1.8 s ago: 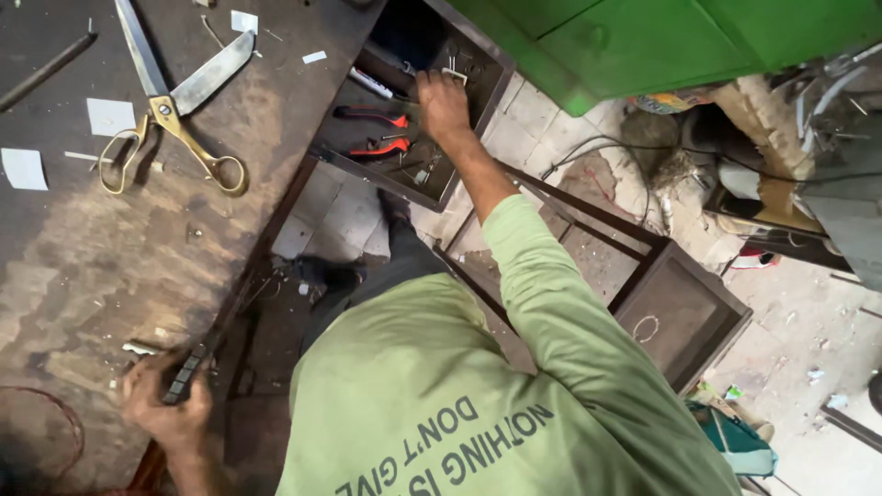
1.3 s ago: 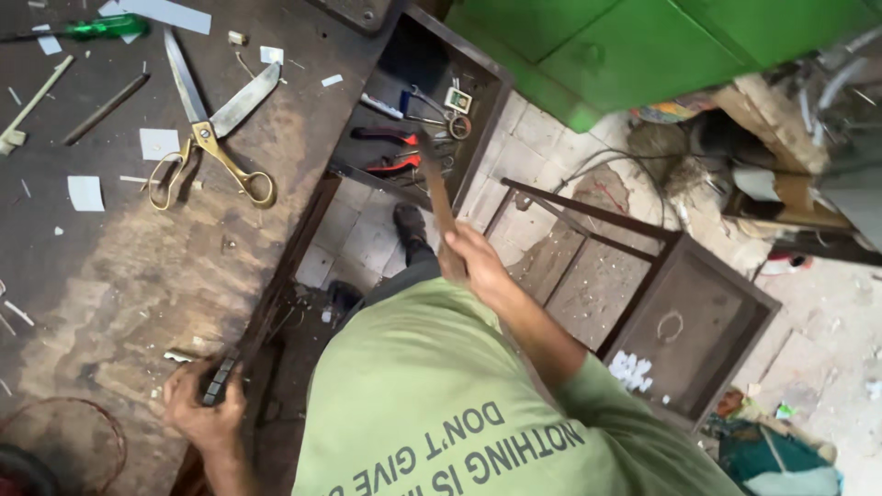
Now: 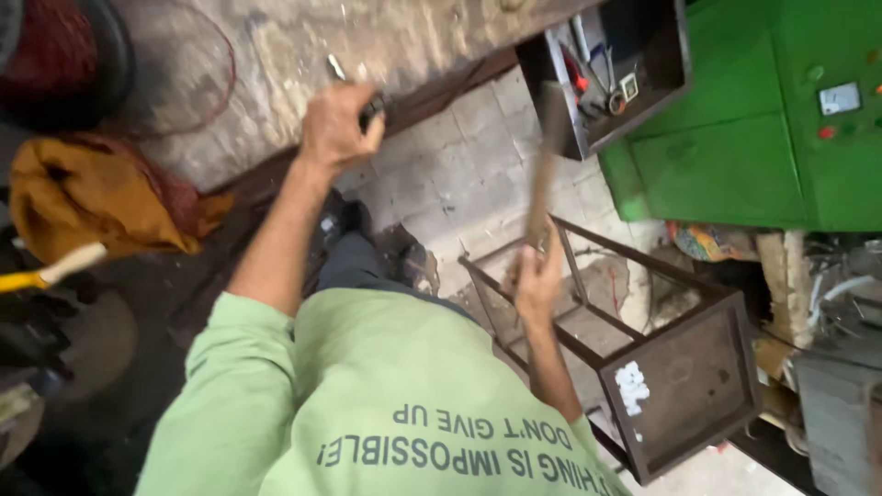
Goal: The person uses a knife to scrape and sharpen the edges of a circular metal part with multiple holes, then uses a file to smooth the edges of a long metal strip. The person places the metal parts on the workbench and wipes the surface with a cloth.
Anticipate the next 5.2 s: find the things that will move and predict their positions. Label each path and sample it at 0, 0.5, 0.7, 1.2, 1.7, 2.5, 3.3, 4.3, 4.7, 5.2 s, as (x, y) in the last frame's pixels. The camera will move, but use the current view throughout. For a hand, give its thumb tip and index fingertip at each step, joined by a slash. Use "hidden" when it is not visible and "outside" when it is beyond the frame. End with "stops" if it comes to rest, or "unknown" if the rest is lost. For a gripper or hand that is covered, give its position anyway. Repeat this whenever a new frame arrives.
long flat metal file: (539, 193) (397, 154) (397, 91) (398, 106) (402, 106) (408, 116) (419, 216) (422, 201) (427, 189) (414, 175)
dark circular metal part with shaft: (369, 110) (367, 134) (362, 132) (367, 140) (365, 127) (366, 135) (372, 137) (377, 136) (375, 138) (364, 117)
left hand: (383, 131)/(375, 113) (379, 142)/(370, 121) (376, 141)/(369, 126) (380, 136)/(367, 127) (382, 130)/(370, 120) (381, 156)/(370, 140) (375, 143)/(367, 122) (380, 131)/(368, 112) (385, 154)/(375, 139) (379, 142)/(364, 124)
right hand: (518, 258)/(538, 233) (416, 204)/(413, 176) (406, 118)/(405, 89) (412, 128)/(408, 104) (420, 140)/(418, 116) (416, 146)/(415, 116) (430, 245)/(423, 217) (431, 221)/(424, 191) (445, 238)/(441, 213) (438, 231)/(432, 204)

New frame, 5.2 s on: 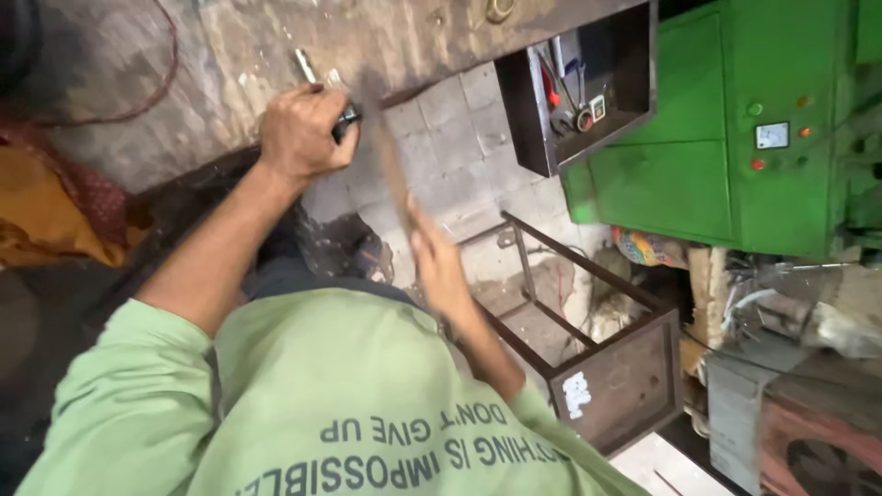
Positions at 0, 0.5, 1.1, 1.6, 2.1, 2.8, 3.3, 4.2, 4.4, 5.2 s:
long flat metal file: (397, 186) (409, 215) (392, 187) (390, 188) (403, 169) (393, 109) (393, 97) (400, 84) (420, 151) (421, 60)
dark circular metal part with shaft: (343, 121) (353, 145) (356, 144) (355, 157) (357, 141) (359, 159) (351, 137) (357, 146) (355, 132) (365, 121)
left hand: (359, 148)/(344, 129) (366, 162)/(347, 147) (360, 131)/(338, 114) (365, 150)/(349, 142) (368, 133)/(357, 115) (369, 147)/(356, 135) (368, 136)/(350, 125) (370, 149)/(351, 141) (363, 148)/(355, 135) (376, 132)/(355, 125)
right hand: (421, 247)/(415, 217) (428, 261)/(426, 232) (401, 213)/(398, 179) (410, 227)/(403, 199) (413, 206)/(405, 174) (408, 145)/(403, 114) (403, 134)/(401, 101) (396, 127)/(393, 95) (431, 225)/(426, 191) (405, 105)/(403, 73)

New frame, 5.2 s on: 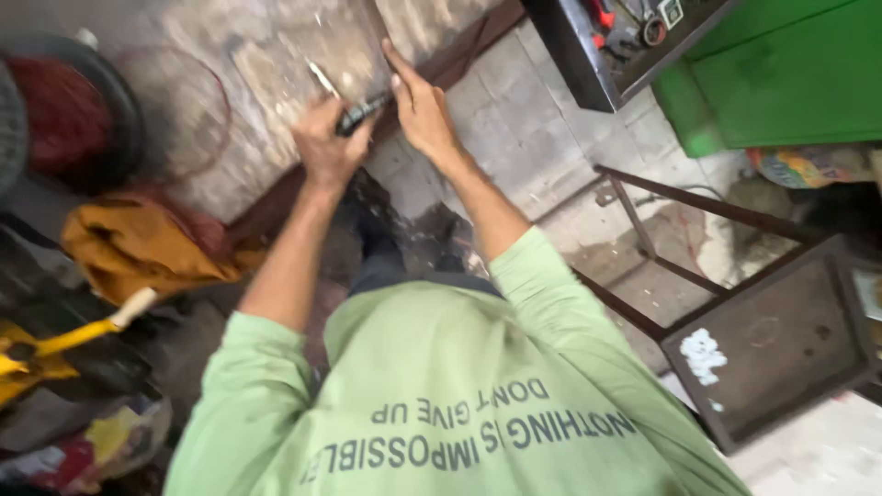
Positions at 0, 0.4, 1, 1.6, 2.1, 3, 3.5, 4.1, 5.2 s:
long flat metal file: (383, 39) (389, 132) (372, 66) (373, 87) (362, 69) (378, 79) (390, 72) (377, 90) (406, 131)
dark circular metal part with shaft: (357, 117) (355, 137) (351, 124) (359, 145) (357, 135) (367, 146) (354, 139) (355, 147) (354, 136)
left hand: (371, 124)/(348, 123) (368, 132)/(355, 122) (369, 129)/(347, 128) (367, 134)/(343, 135) (370, 142)/(346, 138) (371, 164)/(336, 138) (366, 137)/(344, 131) (369, 146)/(351, 133) (364, 145)/(349, 135)
right hand: (386, 90)/(379, 58) (410, 166)/(402, 138) (389, 117)/(381, 83) (396, 112)/(384, 81) (383, 102)/(371, 67) (386, 177)/(387, 190) (411, 110)/(420, 58) (395, 119)/(390, 92) (397, 111)/(398, 99)

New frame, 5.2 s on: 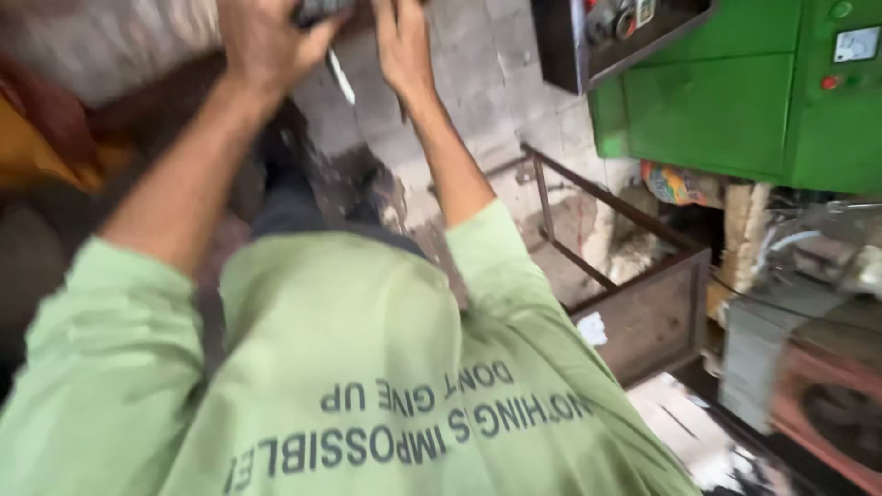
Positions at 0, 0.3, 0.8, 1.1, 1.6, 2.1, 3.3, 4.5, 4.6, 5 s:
long flat metal file: (387, 28) (371, 115) (386, 118) outside outside outside (398, 12) (398, 122) (366, 14) (400, 120)
dark circular metal part with shaft: (320, 10) (323, 23) (326, 21) (320, 7) (324, 29) (317, 11) (325, 18) (329, 23) outside (329, 22)
left hand: (331, 28)/(313, 6) (329, 34)/(309, 10) (339, 20)/(317, 2) outside (347, 17)/outside (347, 10)/outside (342, 29)/(323, 7) (332, 21)/outside (336, 18)/outside (339, 28)/outside
right hand: outside (401, 176)/(395, 141) (409, 175)/(403, 136) (388, 7)/outside (385, 10)/outside outside (412, 87)/(406, 48) (407, 168)/(402, 131) (385, 78)/(386, 48) (418, 181)/(407, 142)

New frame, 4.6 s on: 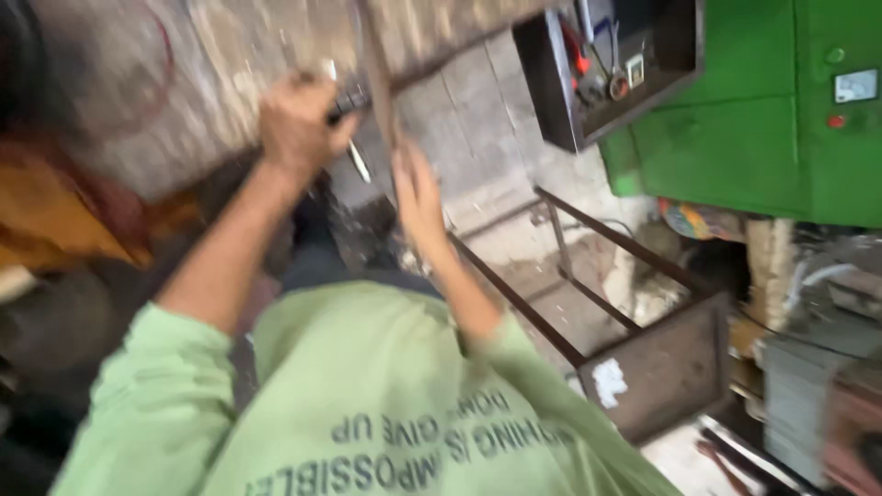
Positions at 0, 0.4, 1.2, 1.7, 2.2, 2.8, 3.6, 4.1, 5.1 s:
long flat metal file: (384, 117) (414, 203) (382, 52) (395, 77) (395, 80) (390, 58) (431, 152) (402, 100) (388, 67)
dark circular metal part with shaft: (346, 102) (356, 121) (348, 100) (357, 115) (352, 94) (349, 106) (366, 123) (357, 124) (354, 118)
left hand: (362, 117)/(347, 99) (364, 124)/(351, 103) (365, 109)/(343, 89) (375, 126)/(349, 113) (370, 113)/(345, 105) (364, 124)/(341, 111) (368, 130)/(353, 120) (366, 123)/(349, 108) (373, 124)/(351, 111)
right hand: (403, 162)/(405, 136) (433, 250)/(423, 216) (398, 94)/(394, 63) (405, 131)/(402, 102) (404, 128)/(404, 99) (390, 98)/(390, 65) (446, 214)/(445, 185) (420, 139)/(417, 106) (401, 106)/(397, 74)

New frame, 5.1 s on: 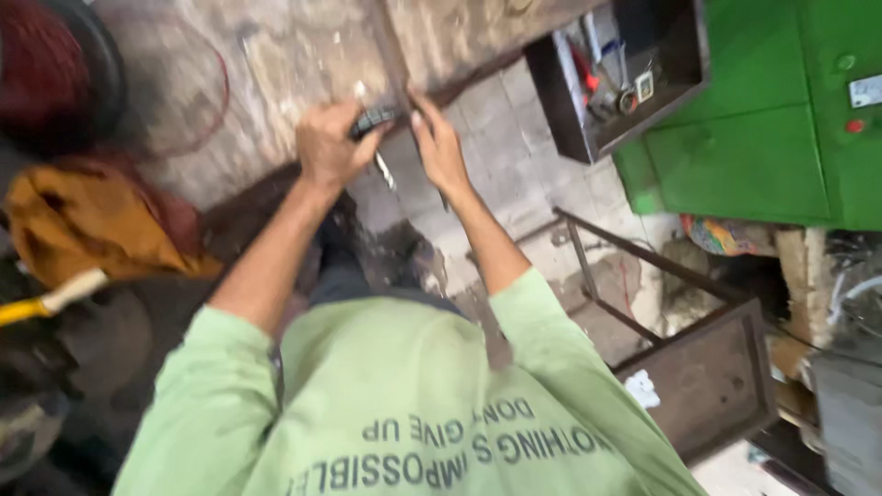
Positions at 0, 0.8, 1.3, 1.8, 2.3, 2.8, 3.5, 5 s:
long flat metal file: (400, 80) (434, 200) (429, 154) (427, 133) (414, 116) (398, 74) (435, 137) (403, 66)
right hand: (412, 114)/(408, 86) (449, 250)/(444, 222) (450, 214)/(448, 187) (442, 189)/(439, 161) (432, 162)/(430, 134) (417, 115)/(415, 86) (453, 190)/(449, 165) (415, 115)/(411, 86)

